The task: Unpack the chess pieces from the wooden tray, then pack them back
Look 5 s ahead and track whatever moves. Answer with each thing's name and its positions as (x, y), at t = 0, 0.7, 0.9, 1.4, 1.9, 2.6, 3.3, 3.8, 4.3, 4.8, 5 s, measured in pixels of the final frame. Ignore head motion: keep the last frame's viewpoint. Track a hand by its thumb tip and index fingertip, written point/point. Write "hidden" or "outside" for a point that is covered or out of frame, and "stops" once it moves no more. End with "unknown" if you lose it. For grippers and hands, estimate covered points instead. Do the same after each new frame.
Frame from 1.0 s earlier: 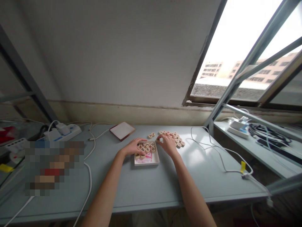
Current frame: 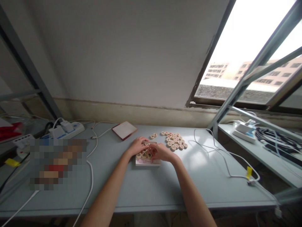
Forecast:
round wooden chess piece: hidden (158, 139) (159, 143) (156, 154) (156, 155) hidden hidden hidden hidden hidden hidden
round wooden chess piece: (152, 137) (152, 137) (152, 137) (152, 137) (152, 137) (147, 151) (139, 160) stops
left hand: (148, 147)/(149, 142) (151, 155)/(150, 142) (151, 155)/(151, 142) (150, 155)/(150, 142) (148, 143)/(148, 140) stops
right hand: (153, 158)/(149, 152) (158, 142)/(155, 139) (159, 143)/(159, 142) (157, 159)/(155, 154) (158, 139)/(156, 135) (148, 154)/(147, 150) (141, 162)/(142, 162) (149, 154)/(147, 151) (155, 156)/(153, 146) (171, 150)/(172, 142) (173, 151)/(173, 141)

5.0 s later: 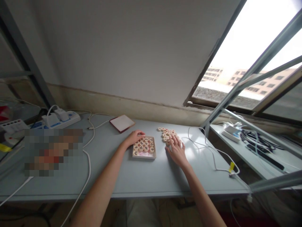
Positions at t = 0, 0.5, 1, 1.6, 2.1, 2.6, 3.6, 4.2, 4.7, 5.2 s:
round wooden chess piece: (168, 144) (161, 146) (144, 153) (147, 152) (144, 153) (141, 152) stops
round wooden chess piece: hidden hidden hidden hidden hidden hidden (157, 137) (152, 152) (146, 153) (146, 153)
right hand: (169, 145)/(169, 136) (162, 147)/(161, 145) (143, 156)/(143, 151) (146, 153)/(147, 152) (144, 153)/(144, 154) (153, 147)/(151, 146) (160, 138)/(157, 136) (153, 154)/(153, 151) (165, 141)/(166, 134) (161, 143)/(160, 143)

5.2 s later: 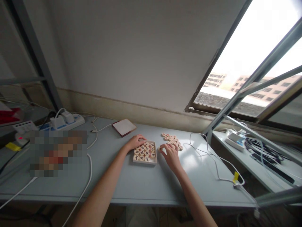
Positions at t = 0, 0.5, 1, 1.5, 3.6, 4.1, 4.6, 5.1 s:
round wooden chess piece: (161, 151) (154, 159) stops
round wooden chess piece: hidden hidden hidden hidden (163, 137) (150, 139) (144, 141) (139, 142)
right hand: (161, 149)/(161, 149) (156, 163)/(153, 159) (156, 161)/(155, 162) (157, 162)/(155, 163) (164, 139)/(161, 137) (148, 140)/(148, 138) (145, 145)/(144, 139) (164, 141)/(164, 136)

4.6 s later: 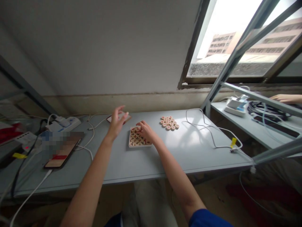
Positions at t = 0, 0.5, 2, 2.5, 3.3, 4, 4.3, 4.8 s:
round wooden chess piece: hidden (160, 122) (137, 129) stops
round wooden chess piece: hidden hidden hidden (151, 123) (142, 128) stops
right hand: (138, 131)/(136, 126) (158, 124)/(158, 119) (152, 123)/(152, 119) (151, 124)/(150, 122) (144, 132)/(142, 127) (147, 131)/(146, 127) (147, 130)/(146, 126) (159, 124)/(159, 122)

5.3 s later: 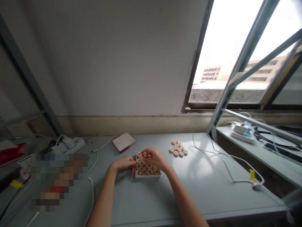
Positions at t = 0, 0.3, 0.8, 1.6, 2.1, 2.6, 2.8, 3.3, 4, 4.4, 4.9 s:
shallow square chess tray: (148, 166) (150, 163) (153, 158) stops
round wooden chess piece: hidden hidden hidden (166, 146) (166, 147) (150, 150) stops
round wooden chess piece: hidden hidden hidden hidden hidden hidden hidden hidden hidden (170, 147) (161, 145)
left hand: (137, 164)/(133, 173) (139, 163)/(137, 171) (142, 159)/(141, 165) (145, 153)/(140, 162) (144, 152)/(143, 157) stops
right hand: (144, 158)/(142, 153) (142, 161)/(140, 155) (146, 156)/(145, 151) (166, 148)/(166, 145) (166, 146)/(164, 147) (150, 153)/(148, 149) (150, 153)/(148, 150) (151, 154)/(153, 154) (159, 147)/(159, 148) (169, 146)/(169, 146) (161, 144)/(162, 145)

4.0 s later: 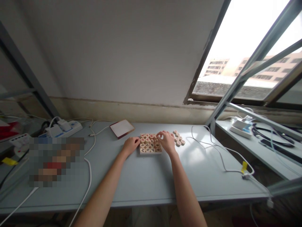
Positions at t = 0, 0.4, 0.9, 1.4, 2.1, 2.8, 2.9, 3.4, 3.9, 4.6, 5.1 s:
round wooden chess piece: hidden (168, 136) (160, 134) (153, 140) stops
round wooden chess piece: hidden hidden hidden (173, 143) (167, 140) (157, 140) stops
round wooden chess piece: hidden hidden hidden hidden hidden (175, 132) (175, 132) (172, 132) (165, 135) (144, 142) (144, 145)
right hand: (158, 136)/(158, 136) (168, 135)/(168, 135) (160, 133)/(161, 134) (152, 142)/(153, 139) (166, 137)/(167, 138) (157, 140)/(158, 139) (159, 138)/(160, 137) (170, 133)/(171, 130) (165, 137)/(163, 134) (145, 145)/(144, 141) (165, 137)/(166, 135)

